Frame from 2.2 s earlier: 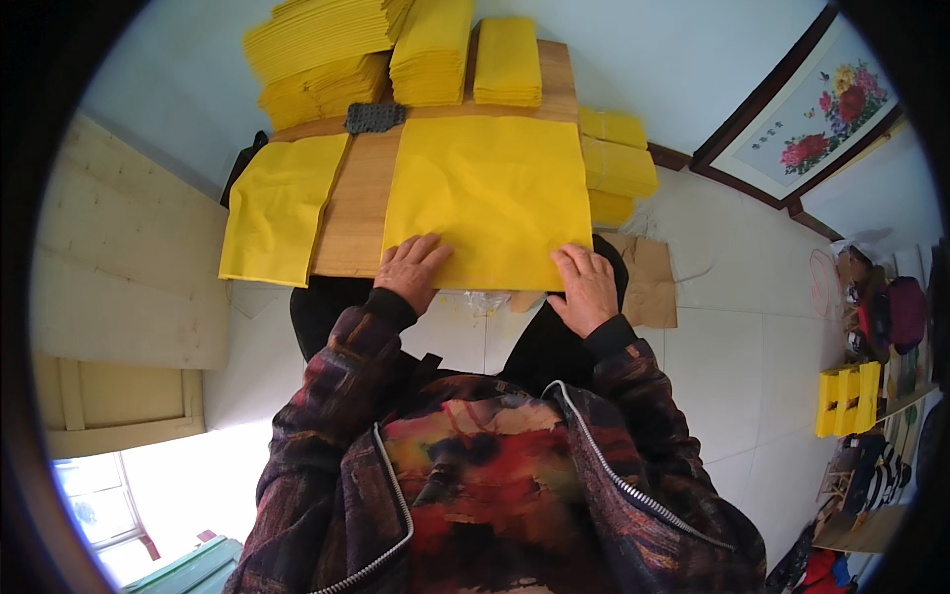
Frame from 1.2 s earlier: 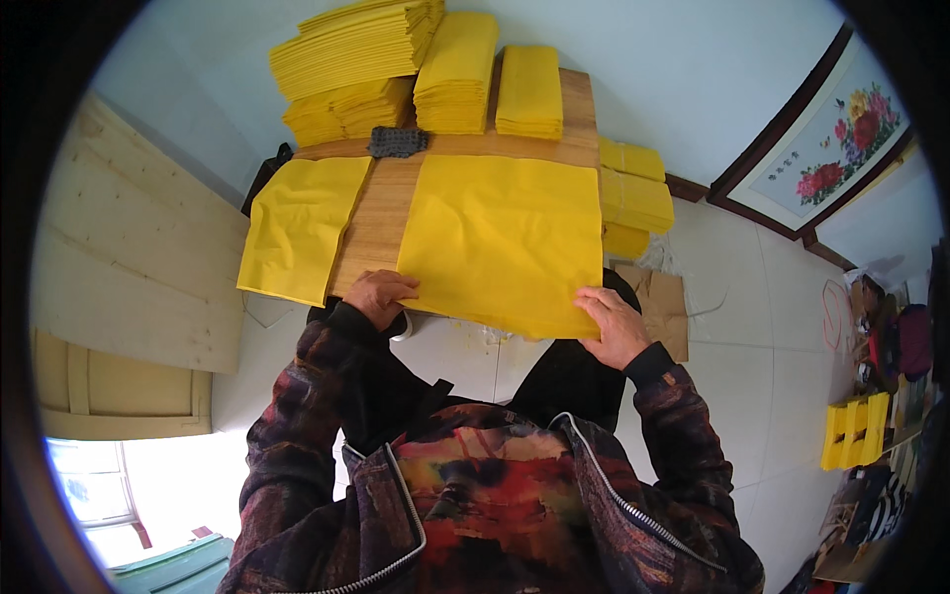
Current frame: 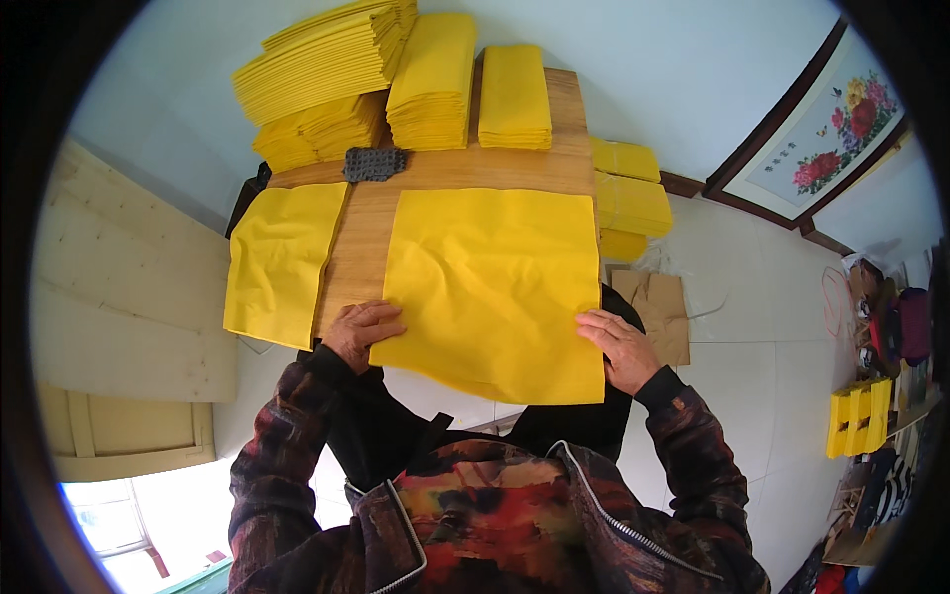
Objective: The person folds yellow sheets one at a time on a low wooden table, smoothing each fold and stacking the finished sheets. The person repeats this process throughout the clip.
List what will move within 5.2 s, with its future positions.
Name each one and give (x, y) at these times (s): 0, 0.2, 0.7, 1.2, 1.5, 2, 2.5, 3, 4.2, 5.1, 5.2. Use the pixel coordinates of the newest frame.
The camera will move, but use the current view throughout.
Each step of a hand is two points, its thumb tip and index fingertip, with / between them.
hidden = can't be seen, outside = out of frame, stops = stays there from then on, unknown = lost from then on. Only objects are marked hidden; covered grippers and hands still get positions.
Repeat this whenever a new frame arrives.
yellow sheet: (494, 288) (494, 281) (495, 263) (495, 262) (495, 263) (493, 261) (493, 259) stops
left hand: (388, 349)/(400, 329) (386, 330)/(394, 315) (391, 283)/(382, 298) (392, 279)/(380, 296) (393, 278)/(381, 291) (393, 277)/(382, 286) (394, 271)/(384, 278) (396, 269)/(387, 276) (520, 289)/(506, 249) (444, 276)/(442, 241) (444, 276)/(443, 241)
right hand: (596, 354)/(583, 331) (594, 348)/(586, 330) (595, 303)/(603, 310) (596, 294)/(604, 298) (593, 295)/(601, 297) (591, 290)/(606, 280) (587, 288)/(595, 279) (576, 281)/(593, 263) (525, 300)/(540, 257) (445, 301)/(464, 255) (471, 301)/(501, 251)

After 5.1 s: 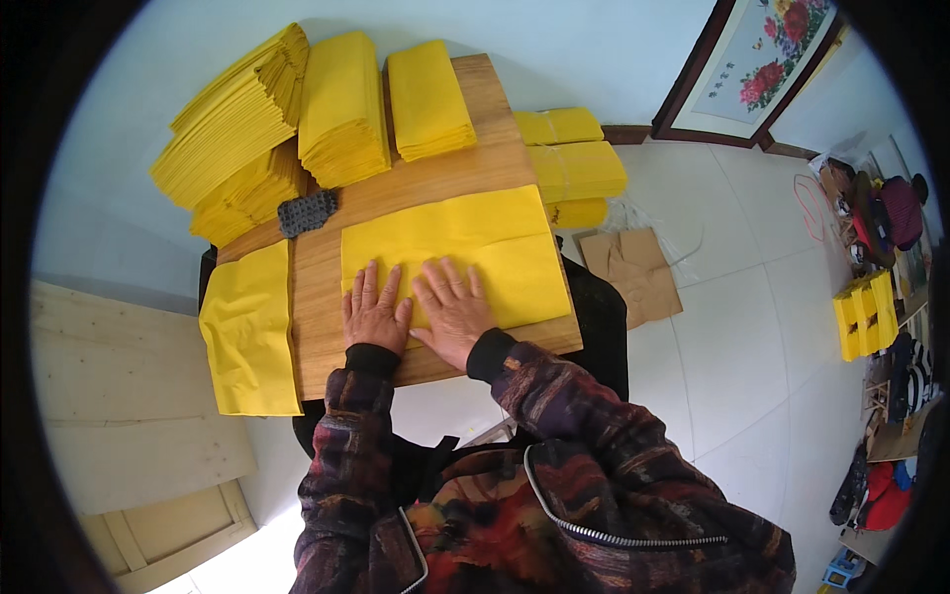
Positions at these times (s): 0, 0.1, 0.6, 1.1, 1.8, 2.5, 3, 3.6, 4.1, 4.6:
yellow sheet: (451, 266) (451, 266) (451, 266) (451, 266) (451, 266) (449, 263) (457, 296) (453, 305) (438, 303) (440, 304)
left hand: (406, 303)/(395, 269) (406, 303)/(395, 268) (407, 300)/(396, 266) (407, 298)/(397, 265) (432, 294)/(415, 257) (373, 326)/(355, 294) (412, 393)/(399, 378) (413, 386)/(391, 350) (408, 372)/(385, 328) (419, 307)/(404, 270)
right hand: (414, 329)/(419, 278) (439, 322)/(455, 262) (460, 314)/(470, 264) (474, 325)/(478, 275) (501, 312)/(504, 263) (507, 314)/(508, 273) (467, 388)/(453, 366) (500, 246)/(493, 248) (474, 317)/(462, 290) (465, 296)/(464, 249)

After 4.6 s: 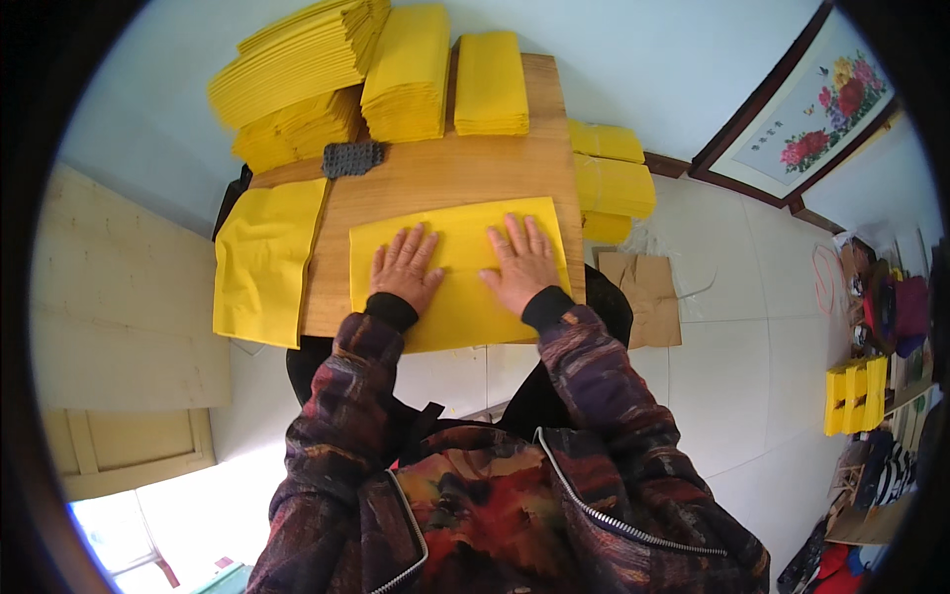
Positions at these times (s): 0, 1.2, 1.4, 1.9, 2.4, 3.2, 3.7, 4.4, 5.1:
left hand: (438, 273)/(432, 234) (372, 338)/(382, 310) (371, 341)/(380, 320) (364, 336)/(369, 323) (365, 302)/(365, 287) (353, 299)/(343, 288) (362, 298)/(342, 286) (371, 295)/(344, 286) (454, 296)/(447, 257)
right hand: (484, 272)/(494, 228) (552, 341)/(538, 281) (552, 348)/(537, 290) (558, 344)/(545, 302) (555, 288)/(557, 279) (553, 273)/(564, 277) (555, 272)/(568, 275) (473, 314)/(477, 268) (463, 325)/(476, 269)

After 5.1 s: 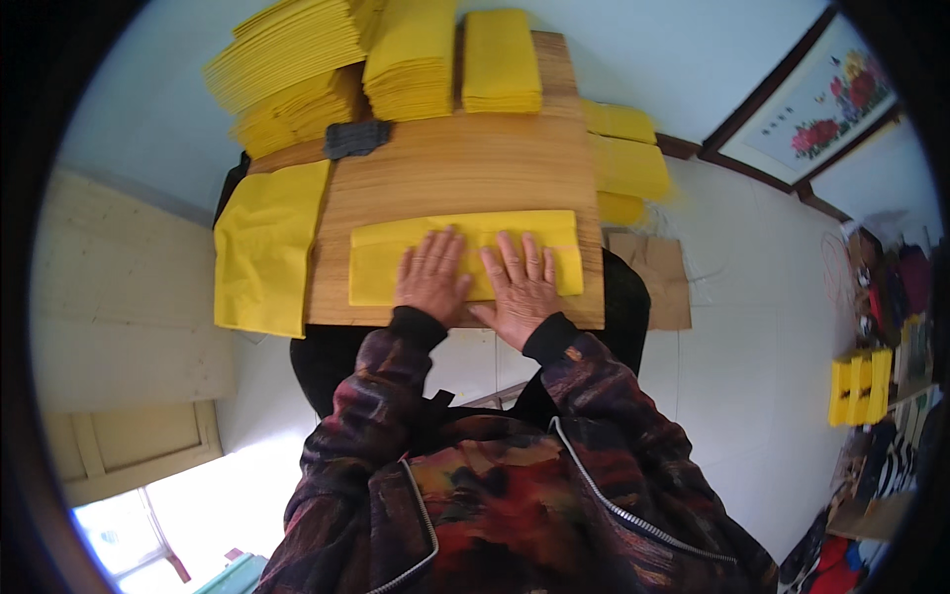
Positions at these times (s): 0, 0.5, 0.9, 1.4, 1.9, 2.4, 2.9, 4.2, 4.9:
yellow sheet: (466, 257) (466, 257) (466, 257) (466, 257) (466, 257) (466, 257) (473, 252) (505, 304) (470, 134)
left hand: (464, 279)/(456, 238) (421, 268)/(405, 230) (422, 271)/(405, 233) (391, 264)/(374, 231) (407, 259)/(390, 224) (398, 264)/(384, 227) (403, 262)/(384, 229) (474, 313)/(469, 280) (465, 209)/(467, 178)
right hand: (474, 309)/(487, 251) (502, 294)/(534, 242) (457, 283)/(470, 235) (520, 268)/(542, 221) (526, 268)/(546, 222) (462, 263)/(490, 213) (594, 267)/(616, 243) (515, 328)/(508, 323) (536, 199)/(533, 184)

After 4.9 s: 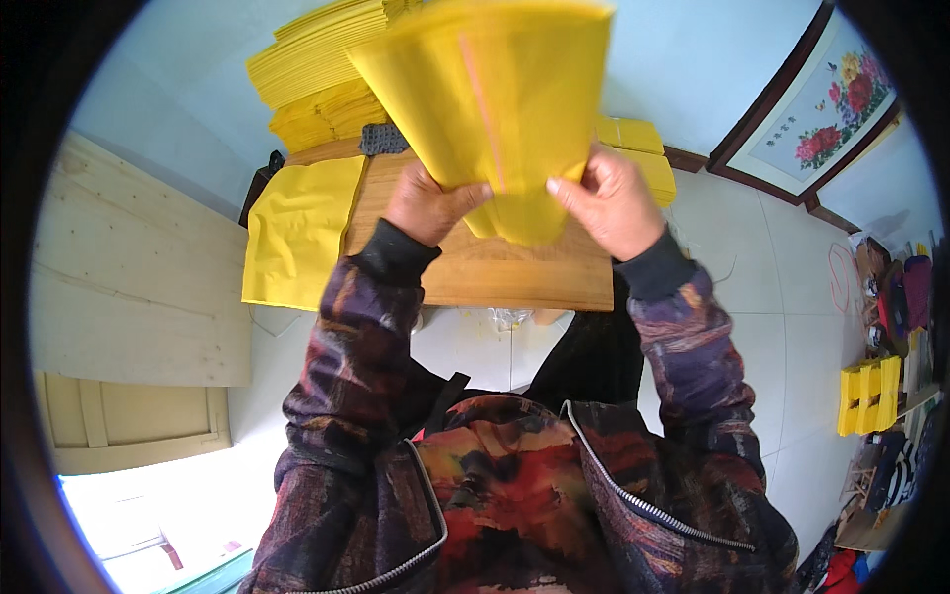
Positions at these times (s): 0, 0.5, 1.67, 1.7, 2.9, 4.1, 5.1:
yellow sheet: (497, 126) (513, 148) (487, 232) (487, 232) (498, 248) (523, 61) (520, 70)
left hand: (491, 187)/(493, 163) (489, 204)/(493, 186) (488, 280)/(470, 239) (489, 281)/(468, 240) (446, 267)/(436, 261) (494, 82)/(495, 64) (494, 91)/(485, 77)
right hand: (551, 181)/(549, 169) (540, 207)/(537, 192) (482, 249)/(476, 224) (476, 254)/(468, 226) (489, 322)/(489, 291) (545, 87)/(537, 81) (531, 86)/(534, 80)

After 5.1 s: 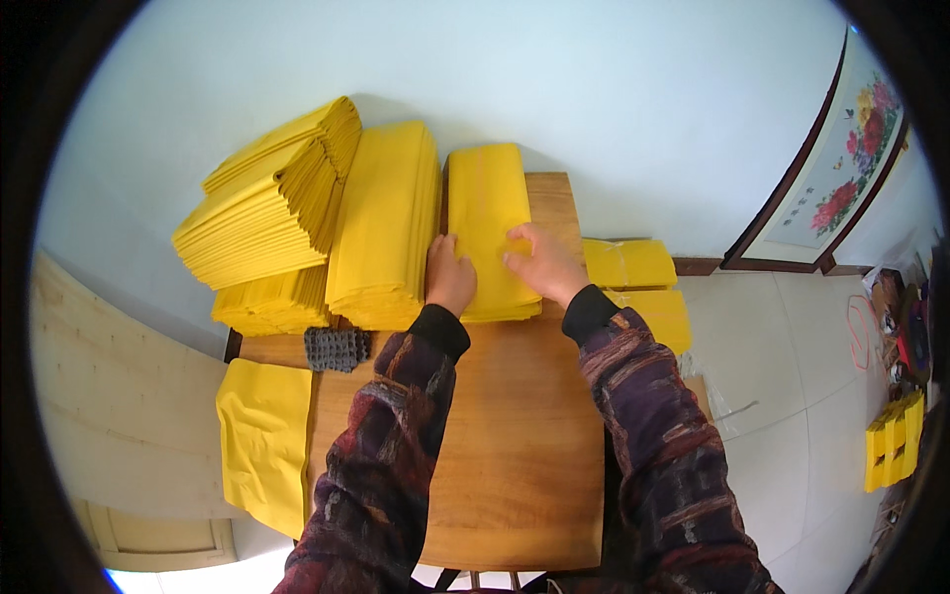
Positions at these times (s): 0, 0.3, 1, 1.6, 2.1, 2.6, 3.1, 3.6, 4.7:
left hand: (462, 256)/(451, 233) (463, 248)/(450, 234) (461, 244)/(452, 233) (462, 286)/(455, 276) (457, 282)/(446, 274) (469, 319)/(447, 298) (446, 517)/(444, 490) (400, 542)/(401, 535) (318, 537)/(313, 537)
right hand: (507, 253)/(511, 237) (529, 242)/(535, 229) (529, 252)/(540, 250) (531, 250)/(543, 249) (531, 252)/(544, 243) (475, 272)/(479, 240) (499, 248)/(507, 222) (435, 477)/(434, 472) (381, 348)/(378, 325)

